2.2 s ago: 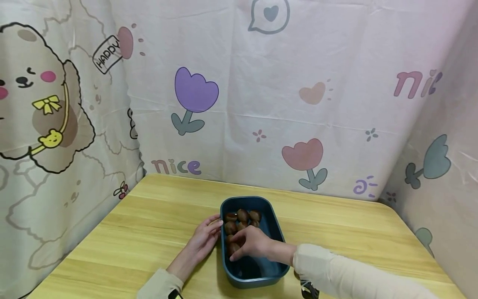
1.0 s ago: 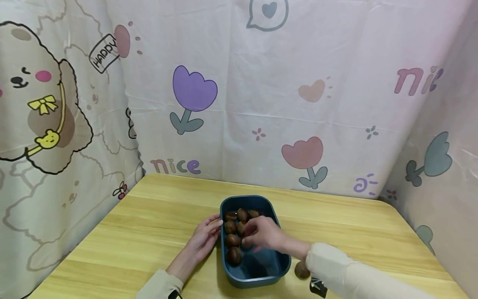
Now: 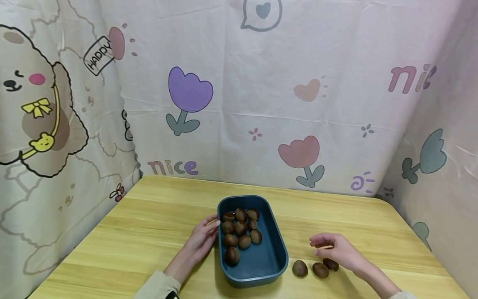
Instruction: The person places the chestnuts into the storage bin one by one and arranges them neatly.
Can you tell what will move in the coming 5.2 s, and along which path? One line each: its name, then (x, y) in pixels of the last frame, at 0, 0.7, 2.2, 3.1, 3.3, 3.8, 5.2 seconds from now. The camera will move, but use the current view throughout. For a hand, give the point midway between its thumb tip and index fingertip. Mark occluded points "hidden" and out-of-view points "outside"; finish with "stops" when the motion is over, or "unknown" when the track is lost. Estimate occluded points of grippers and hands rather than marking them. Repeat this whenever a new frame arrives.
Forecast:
brown chestnut: (331, 264) (330, 263) (308, 238) (274, 235) (266, 237) (252, 248) (246, 254)
right hand: (309, 249) (326, 267) (301, 241) (265, 239) (256, 241) (243, 254) (277, 238)

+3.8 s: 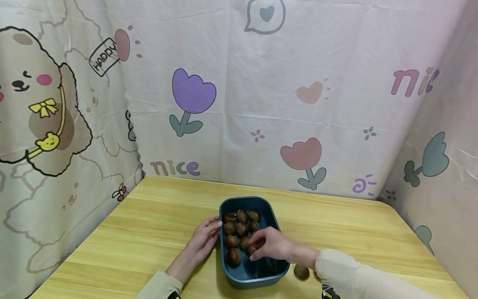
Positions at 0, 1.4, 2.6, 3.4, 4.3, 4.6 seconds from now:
brown chestnut: (322, 272) (322, 272) (322, 271) (313, 252) (278, 233) (270, 236)
right hand: (245, 255) (278, 240) (316, 278) (307, 259) (270, 238) (262, 241)

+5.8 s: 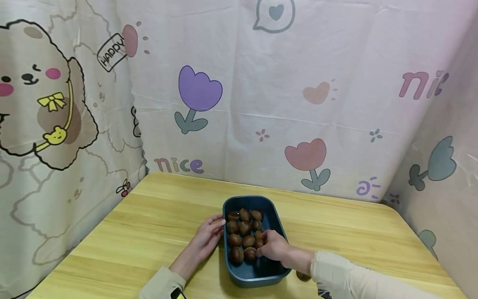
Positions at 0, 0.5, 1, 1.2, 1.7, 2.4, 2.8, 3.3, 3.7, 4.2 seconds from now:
brown chestnut: (303, 275) (303, 275) (303, 275) (303, 275) (304, 270) (304, 271) (302, 261) (296, 242) (276, 246) (246, 263)
right hand: (254, 250) (257, 233) (284, 245) (295, 255) (298, 271) (297, 277) (296, 265) (289, 248) (269, 252) (240, 268)

